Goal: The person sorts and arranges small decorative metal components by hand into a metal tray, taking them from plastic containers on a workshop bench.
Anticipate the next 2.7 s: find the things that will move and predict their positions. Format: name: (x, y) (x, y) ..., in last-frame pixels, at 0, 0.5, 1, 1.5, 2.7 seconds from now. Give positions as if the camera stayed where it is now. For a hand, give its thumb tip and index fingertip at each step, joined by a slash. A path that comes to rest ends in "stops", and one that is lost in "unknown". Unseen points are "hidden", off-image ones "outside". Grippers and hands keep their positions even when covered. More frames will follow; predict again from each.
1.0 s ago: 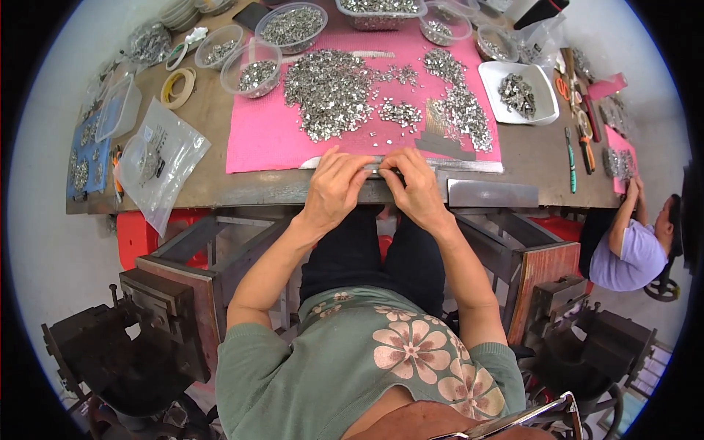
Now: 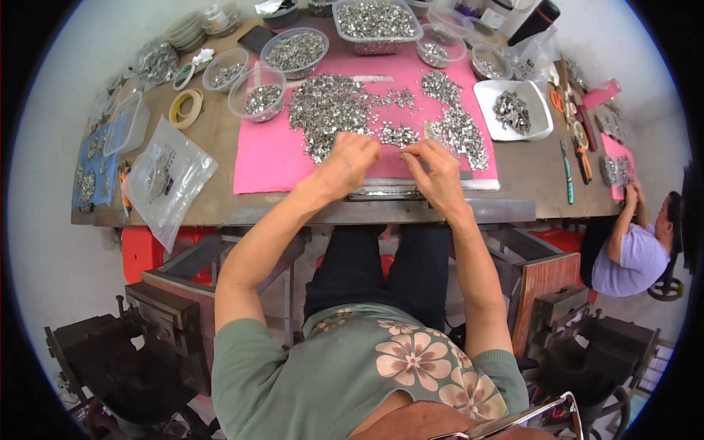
small silver metal pieces: hidden hidden (361, 96) (361, 99) (370, 158)
left hand: (367, 159)/(372, 157) (352, 103)/(353, 94) (363, 103)/(361, 93) (361, 96)/(358, 95) (363, 162)/(367, 158)
right hand: (404, 157)/(404, 152) (372, 160)/(374, 155) (384, 162)/(388, 158) (398, 190)/(401, 187) (396, 193)/(396, 188)

